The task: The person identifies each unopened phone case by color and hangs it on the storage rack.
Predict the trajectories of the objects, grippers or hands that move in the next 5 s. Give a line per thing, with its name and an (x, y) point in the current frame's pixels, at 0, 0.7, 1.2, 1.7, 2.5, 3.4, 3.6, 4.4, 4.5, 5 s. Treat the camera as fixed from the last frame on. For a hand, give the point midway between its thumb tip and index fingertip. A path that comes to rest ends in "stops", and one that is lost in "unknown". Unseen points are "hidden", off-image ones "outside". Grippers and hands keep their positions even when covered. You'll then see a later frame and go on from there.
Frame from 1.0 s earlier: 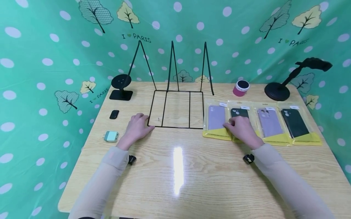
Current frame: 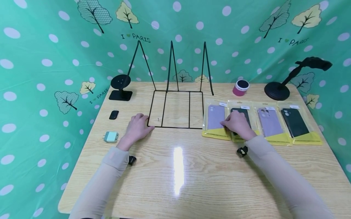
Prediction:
packaged purple phone case: (217, 119) (215, 120) (215, 121) (210, 117) (190, 123) (175, 120) (173, 118) (172, 104) (171, 101) (172, 89)
right hand: (221, 125) (222, 124) (222, 125) (218, 124) (202, 136) (189, 131) (186, 130) (183, 114) (183, 111) (181, 99)

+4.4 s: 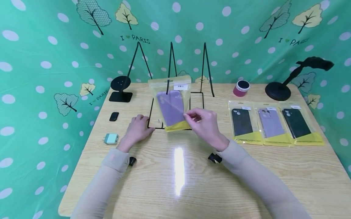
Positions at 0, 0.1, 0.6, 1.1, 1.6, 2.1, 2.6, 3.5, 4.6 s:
packaged purple phone case: (172, 105) (172, 102) (172, 90) (173, 79) (173, 72) (174, 71) stops
right hand: (183, 115) (183, 112) (182, 100) (180, 88) (180, 81) (181, 81) (185, 84) (223, 104) (246, 124)

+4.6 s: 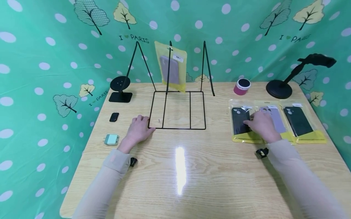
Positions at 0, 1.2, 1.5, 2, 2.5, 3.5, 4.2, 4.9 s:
packaged black phone case: (242, 121) (226, 123) (220, 127) (216, 123) (212, 120) (209, 98) (205, 78) (204, 70)
right hand: (247, 122) (237, 120) (232, 125) (227, 122) (224, 118) (219, 95) (214, 73) (212, 68)

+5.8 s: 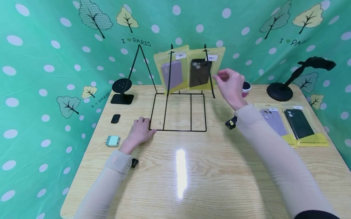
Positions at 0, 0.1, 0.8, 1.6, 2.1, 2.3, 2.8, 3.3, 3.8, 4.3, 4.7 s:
packaged purple phone case: (275, 122) (275, 122) (275, 122) (275, 122) (275, 122) (270, 123) (266, 124) (255, 119) (229, 122) (203, 128) (187, 131)
right hand: (214, 73) (216, 74) (246, 104) (275, 122) (279, 126) (281, 124) (277, 122) (267, 116) (241, 121) (216, 129) (201, 130)

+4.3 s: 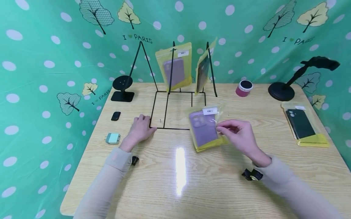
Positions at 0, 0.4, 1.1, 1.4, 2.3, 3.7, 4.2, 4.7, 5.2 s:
packaged purple phone case: (206, 127) (190, 129) (176, 121) (174, 118) (173, 100) (174, 88) stops
right hand: (217, 129) (202, 129) (188, 123) (185, 119) (183, 100) (183, 91) (200, 102) (235, 115) (270, 109)

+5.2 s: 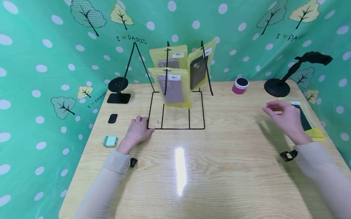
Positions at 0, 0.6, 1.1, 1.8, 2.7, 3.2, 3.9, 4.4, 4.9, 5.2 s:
packaged black phone case: (301, 119) (301, 119) (298, 119) (295, 118) (267, 113) (247, 114) (229, 125) (220, 124) (214, 120) (213, 108)

